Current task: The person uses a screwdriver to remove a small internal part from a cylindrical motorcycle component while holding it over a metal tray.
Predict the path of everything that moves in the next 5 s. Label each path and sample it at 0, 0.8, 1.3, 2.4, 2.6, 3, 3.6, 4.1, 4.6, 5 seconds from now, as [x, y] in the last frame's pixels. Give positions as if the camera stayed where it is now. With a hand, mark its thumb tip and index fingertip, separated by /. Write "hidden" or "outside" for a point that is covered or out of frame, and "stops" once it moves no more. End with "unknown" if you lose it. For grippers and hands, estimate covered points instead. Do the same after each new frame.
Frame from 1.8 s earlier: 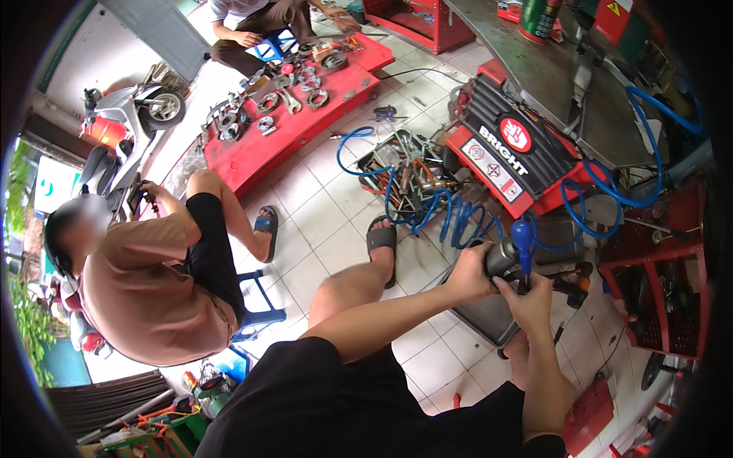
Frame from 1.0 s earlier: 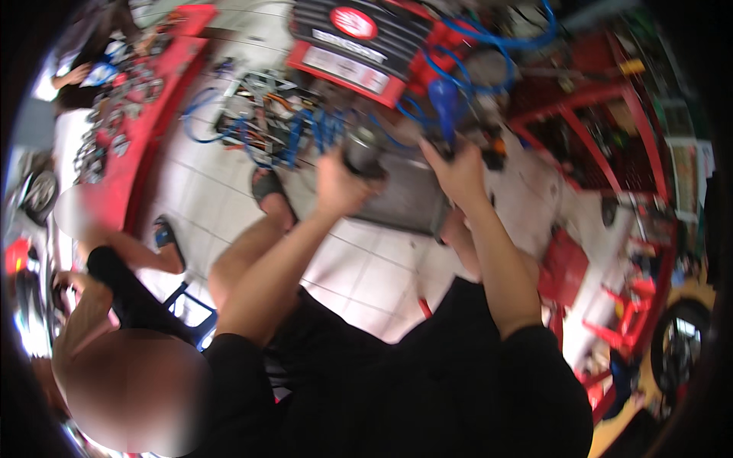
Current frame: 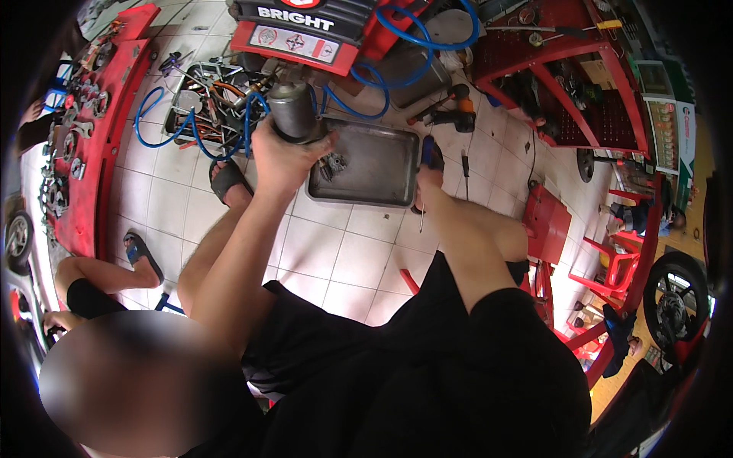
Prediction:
blue-handled screwdriver: [427, 159] [364, 106] [399, 98] [509, 91] [502, 91] [485, 101] [530, 129] [540, 169] [492, 77] [446, 57]
cylindrical metal motor housing: [293, 110] [350, 173] [354, 141] [337, 137] [335, 139] [342, 138] [368, 142] [375, 156] [360, 139] [348, 144]
dark round motor end cap: hidden [349, 209] [340, 171] [325, 163] [323, 165] [327, 162] [349, 163] [356, 174] [347, 164] [339, 170]
left hand: [335, 135]/[309, 120] [342, 237]/[368, 169] [374, 186]/[351, 133] [357, 166]/[344, 120] [354, 165]/[342, 120] [357, 165]/[342, 122] [371, 175]/[360, 121] [376, 185]/[364, 133] [368, 173]/[353, 123] [362, 175]/[345, 134]
right hand: [421, 168]/[421, 176] [364, 191]/[354, 141] [352, 158]/[371, 132] [455, 106]/[431, 107] [444, 109]/[427, 110] [418, 128]/[406, 116] [625, 145]/[583, 31] [537, 168]/[556, 131] [421, 121]/[438, 88] [400, 119]/[400, 94]

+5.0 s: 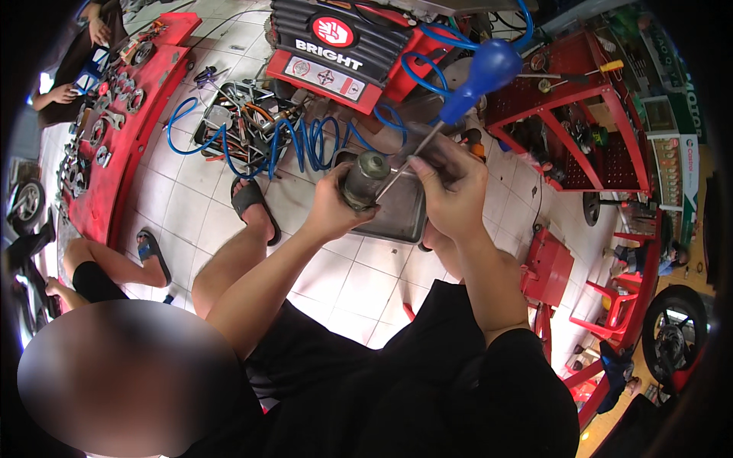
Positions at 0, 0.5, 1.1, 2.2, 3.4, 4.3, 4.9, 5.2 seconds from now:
blue-handled screwdriver: [456, 108] [470, 120] [464, 109] [472, 121] [485, 129] [500, 143] [375, 169] [384, 164]
cylindrical metal motor housing: [366, 177] [365, 176] [364, 177] [365, 178] [365, 177] [365, 175] [344, 171] [351, 161]
right hand: [415, 159]/[416, 138] [421, 165]/[421, 141] [409, 175]/[413, 151] [424, 172]/[438, 146] [434, 166]/[442, 143] [459, 157]/[466, 147] [370, 191]/[386, 167] [365, 190]/[377, 176]

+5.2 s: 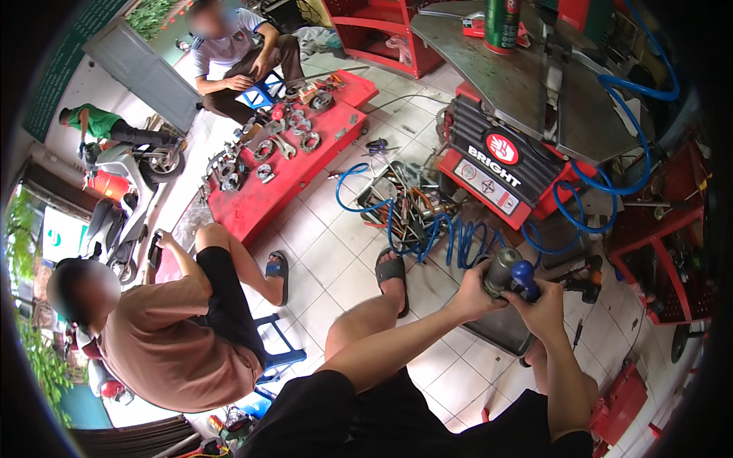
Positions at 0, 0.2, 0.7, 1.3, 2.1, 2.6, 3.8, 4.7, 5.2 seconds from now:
blue-handled screwdriver: [526, 279] [525, 279] [522, 277] [521, 279] [528, 273] [558, 253] [535, 323] [553, 274] [604, 274]
cylindrical metal motor housing: [502, 270] [504, 273] [504, 275] [504, 277] [501, 275] [489, 256] [477, 246] [519, 289] [580, 261]
left hand: [509, 301]/[504, 268] [510, 302]/[507, 268] [509, 305]/[506, 270] [509, 302]/[507, 268] [507, 303]/[503, 264] [506, 286]/[495, 264] [501, 275]/[494, 259] [514, 329]/[518, 285] [504, 327]/[514, 272]
right hand: [507, 297]/[518, 287] [509, 299]/[518, 288] [508, 298]/[516, 287] [511, 297]/[518, 285] [521, 288]/[528, 282] [543, 264]/[546, 269] [526, 325]/[530, 332] [515, 297]/[530, 277] [581, 261]/[585, 252]

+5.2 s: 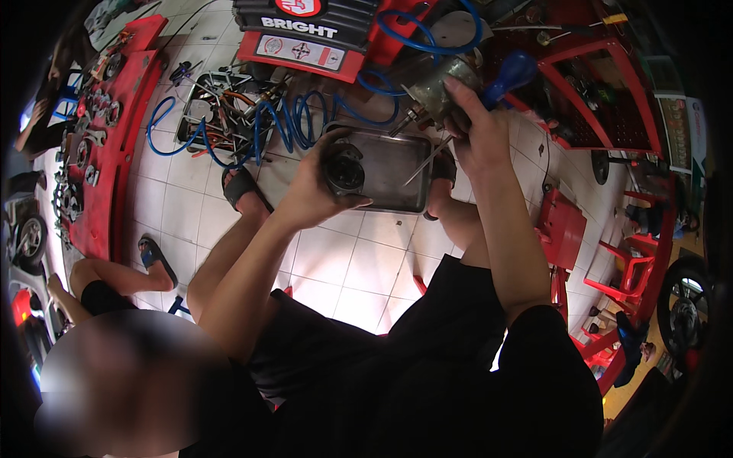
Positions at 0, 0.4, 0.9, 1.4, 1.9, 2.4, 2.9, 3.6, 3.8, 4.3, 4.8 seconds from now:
blue-handled screwdriver: [488, 101] [433, 158] [476, 138] [481, 143] [484, 143] [445, 154] [410, 175] [407, 119] [393, 125] [384, 126] [405, 141]
cylindrical metal motor housing: [442, 90] [439, 107] [494, 95] [498, 104] [491, 105] [456, 108] [403, 128] [367, 133] [363, 142] [357, 139] [332, 126]
dark round motor end cap: [342, 168] [343, 167] [346, 191] [390, 180] [408, 165] hidden hidden hidden hidden hidden hidden
motor armature with shaft: [409, 119] [426, 108] [488, 94] [491, 99] [481, 103] [447, 106] [395, 134] hidden hidden hidden [369, 150]
left hand: [369, 204]/[352, 132] [367, 199]/[354, 145] [364, 204]/[355, 189] [406, 191]/[393, 173] [415, 177]/[412, 146] [360, 160]/[346, 147] [338, 141]/[332, 130] [381, 145]/[368, 128] [385, 172]/[370, 133] [386, 172]/[371, 130] [357, 128]/[339, 124]
right hand: [442, 90]/[447, 78] [457, 87]/[449, 95] [510, 90]/[499, 90] [517, 104]/[505, 105] [511, 102]/[499, 102] [464, 86]/[453, 88] [411, 107]/[408, 111] [378, 134]/[388, 113] [365, 157]/[369, 133] [356, 158]/[364, 124] [381, 154]/[386, 140]

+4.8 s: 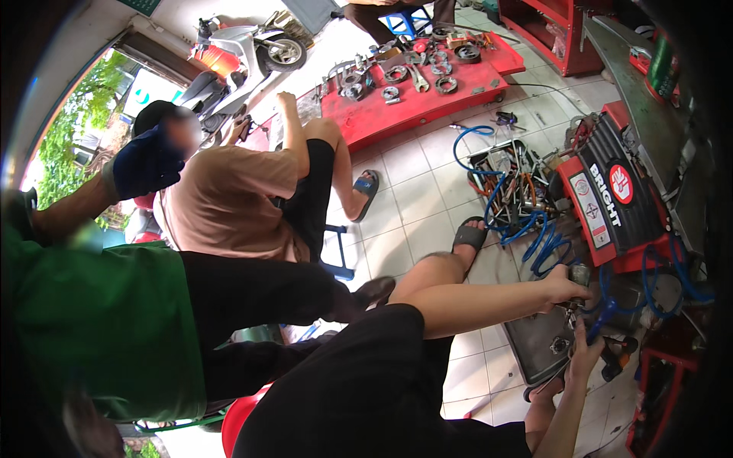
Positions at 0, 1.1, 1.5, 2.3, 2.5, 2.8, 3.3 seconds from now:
blue-handled screwdriver: [594, 330] [597, 322] [600, 331] [606, 328] [608, 324] [593, 329] [564, 346]
cylindrical metal motor housing: [580, 281] [590, 277] [585, 261] [594, 260] [602, 275] [590, 272] [607, 299]
motor armature with shaft: [576, 314] [589, 304] [595, 306] [597, 322] [599, 319] [577, 338] [557, 342]
left hand: [590, 297]/[580, 283] [603, 280]/[602, 282] [597, 253]/[594, 254] [603, 236]/[609, 244] [613, 251]/[620, 258] [605, 255]/[606, 259] [619, 280]/[617, 284]
right hand: [580, 323]/[586, 318] [585, 320]/[580, 328] [587, 332]/[583, 340] [598, 321]/[593, 329] [599, 322]/[596, 329] [580, 331]/[579, 341] [548, 351]/[550, 350]

